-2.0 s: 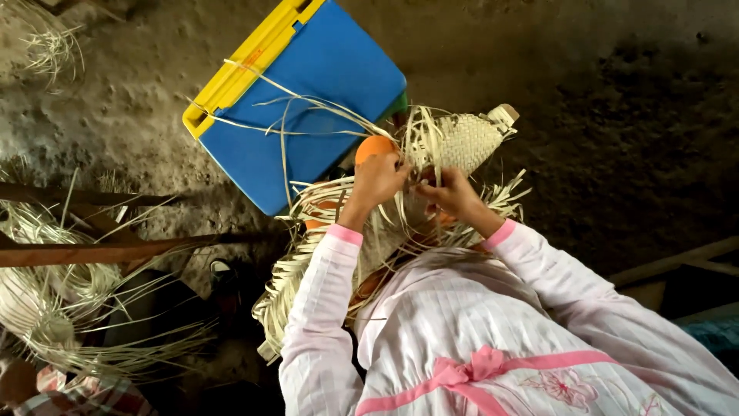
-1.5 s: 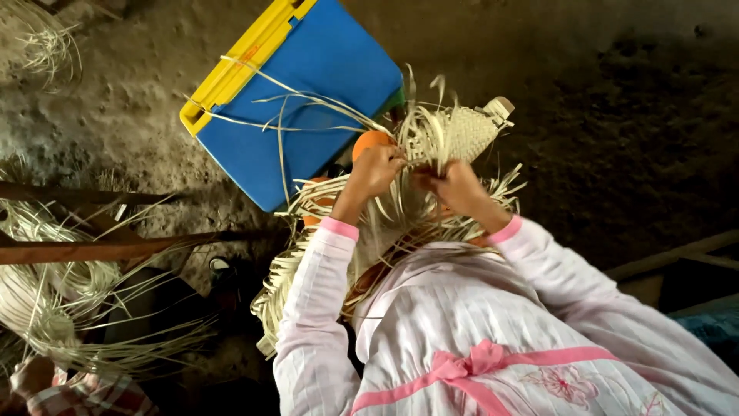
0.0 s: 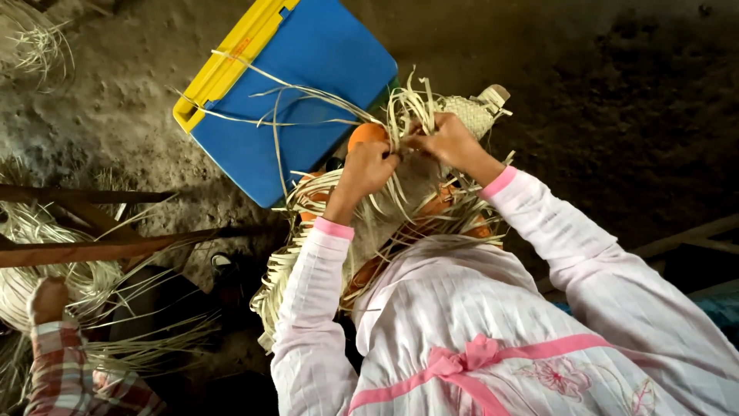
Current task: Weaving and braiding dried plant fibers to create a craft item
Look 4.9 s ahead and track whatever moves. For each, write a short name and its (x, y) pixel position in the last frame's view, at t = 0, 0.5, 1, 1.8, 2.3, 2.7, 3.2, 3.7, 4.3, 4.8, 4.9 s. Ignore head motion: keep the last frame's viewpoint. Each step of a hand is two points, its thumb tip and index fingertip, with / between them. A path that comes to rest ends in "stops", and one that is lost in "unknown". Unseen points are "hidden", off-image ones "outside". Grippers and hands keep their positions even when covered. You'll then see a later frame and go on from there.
left hand: (397, 157)/(387, 163) (395, 156)/(386, 165) (410, 154)/(397, 161) (403, 149)/(400, 163) (403, 146)/(386, 162) (407, 157)/(391, 168) (406, 161)/(395, 166) (401, 158)/(388, 166) (413, 146)/(391, 161) (411, 153)/(397, 160) (414, 154)/(400, 161)
right hand: (401, 145)/(411, 139) (406, 143)/(412, 139) (412, 178)/(413, 172) (447, 168)/(468, 147) (418, 182)/(428, 177) (412, 171)/(415, 177) (423, 129)/(436, 131) (417, 146)/(437, 147) (420, 171)/(423, 158) (421, 178)/(436, 182) (416, 173)/(424, 176)

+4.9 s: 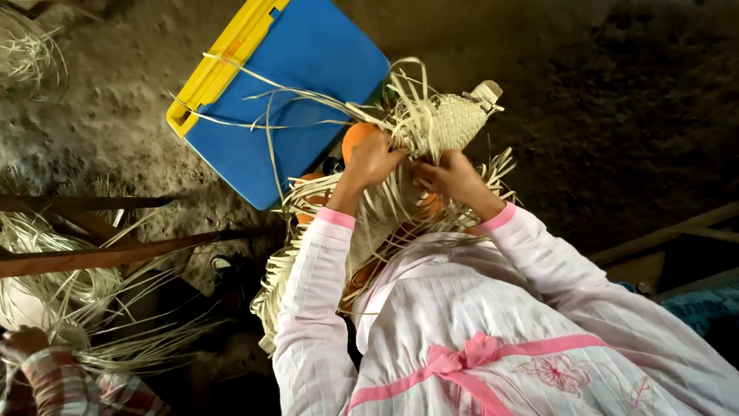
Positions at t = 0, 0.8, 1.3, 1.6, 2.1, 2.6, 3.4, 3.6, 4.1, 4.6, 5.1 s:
right hand: (412, 170)/(420, 174) (419, 146)/(434, 154) (423, 145)/(426, 142) (414, 175)/(419, 181) (409, 177)/(415, 179) (420, 155)/(430, 157) (418, 173)/(425, 175) (414, 162)/(426, 181) (426, 124)/(428, 125) (425, 145)/(440, 151) (429, 142)/(430, 140)

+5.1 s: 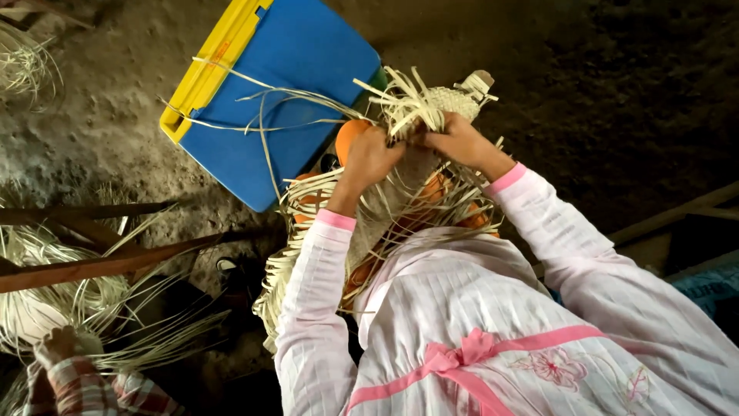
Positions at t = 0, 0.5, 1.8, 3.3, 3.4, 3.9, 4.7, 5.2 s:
partly woven straw craft piece with loose fibers: (381, 196) (381, 195) (375, 195) (390, 200) (390, 203) (382, 200) (374, 200) (381, 215)
left hand: (408, 143)/(388, 147) (400, 138)/(386, 145) (396, 114)/(392, 139) (484, 131)/(489, 138) (453, 100)/(466, 81) (433, 116)/(454, 101) (379, 96)/(380, 100) (433, 115)/(445, 111)
right hand: (418, 139)/(420, 137) (406, 129)/(410, 126) (427, 149)/(434, 156) (452, 140)/(456, 127) (446, 144)/(454, 131) (454, 193)/(481, 200) (471, 183)/(480, 177) (478, 134)/(494, 131)

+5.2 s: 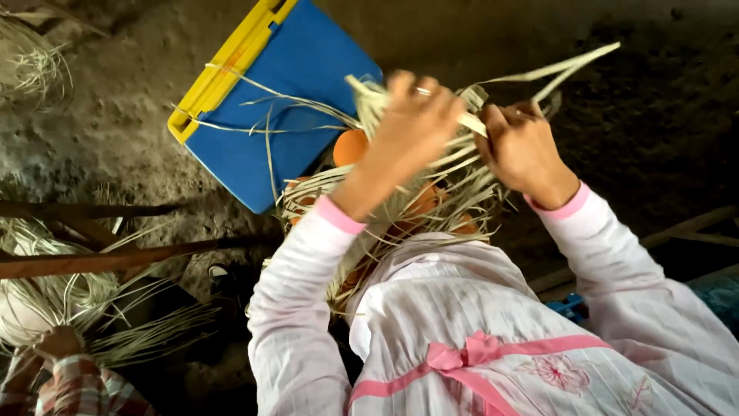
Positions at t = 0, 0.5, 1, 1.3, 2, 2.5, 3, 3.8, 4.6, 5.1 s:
partly woven straw craft piece with loose fibers: (381, 203) (375, 196) (374, 195) (368, 192) (372, 192) (362, 193) (361, 200) (359, 206) stops
left hand: (435, 110)/(446, 106) (375, 104)/(370, 54) (315, 67)/(331, 53) (137, 31)/(133, 5) (379, 121)/(369, 99) (433, 181)/(431, 181) (409, 169)/(413, 165) (361, 180)/(372, 177) (384, 193)/(385, 197) (413, 208)/(413, 210)
right hand: (475, 132)/(490, 129) (483, 153)/(497, 158) (484, 155)/(491, 161) (483, 164)/(496, 169) (473, 207)/(475, 183) (456, 234)/(452, 206) (592, 223)/(582, 182) (386, 200)/(399, 192) (419, 189)/(408, 176) (419, 188)/(410, 173)

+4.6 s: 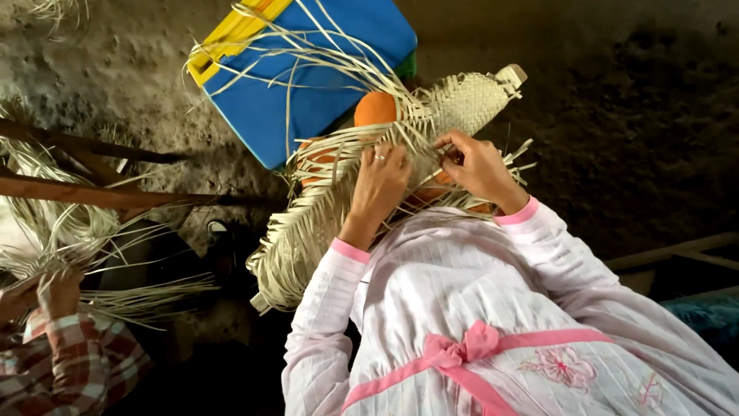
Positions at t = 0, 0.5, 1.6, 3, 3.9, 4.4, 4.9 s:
left hand: (407, 161)/(407, 166) (435, 180)/(434, 182) (408, 200)/(411, 197) (352, 399)/(374, 357) unknown
right hand: (443, 161)/(434, 147) (443, 161)/(437, 144) (426, 194)/(415, 165) (411, 126)/(413, 142) (417, 271)/(409, 246) (377, 226)/(378, 221) (392, 203)/(387, 197)

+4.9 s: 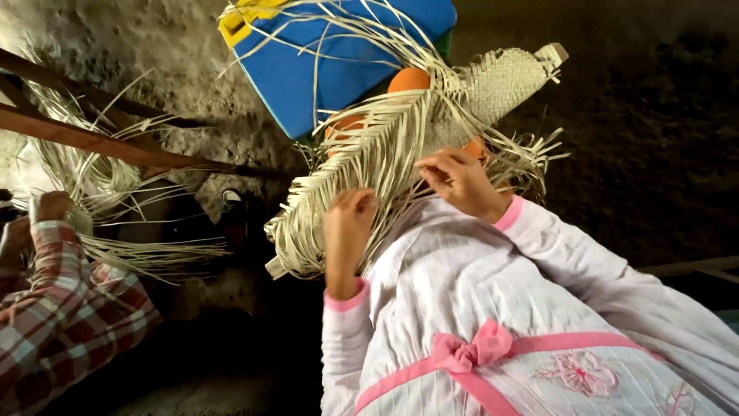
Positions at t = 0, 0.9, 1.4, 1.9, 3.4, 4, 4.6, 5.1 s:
partly woven straw craft piece with loose fibers: (402, 150) (401, 150) (400, 151) (417, 142) (404, 141) (420, 137) (426, 137) (426, 136)
left hand: (377, 199)/(376, 192) (305, 276)/(304, 277) (257, 254)/(257, 240) (421, 83)/(418, 87) (264, 85)/(258, 62) (469, 67)/(467, 73) (461, 83)/(450, 91) (461, 96)/(467, 97)
right hand: (417, 172)/(413, 165) (396, 177)/(400, 172) (415, 212)/(391, 219) (480, 112)/(479, 111) (434, 75)/(432, 65) (463, 123)/(466, 112) stops

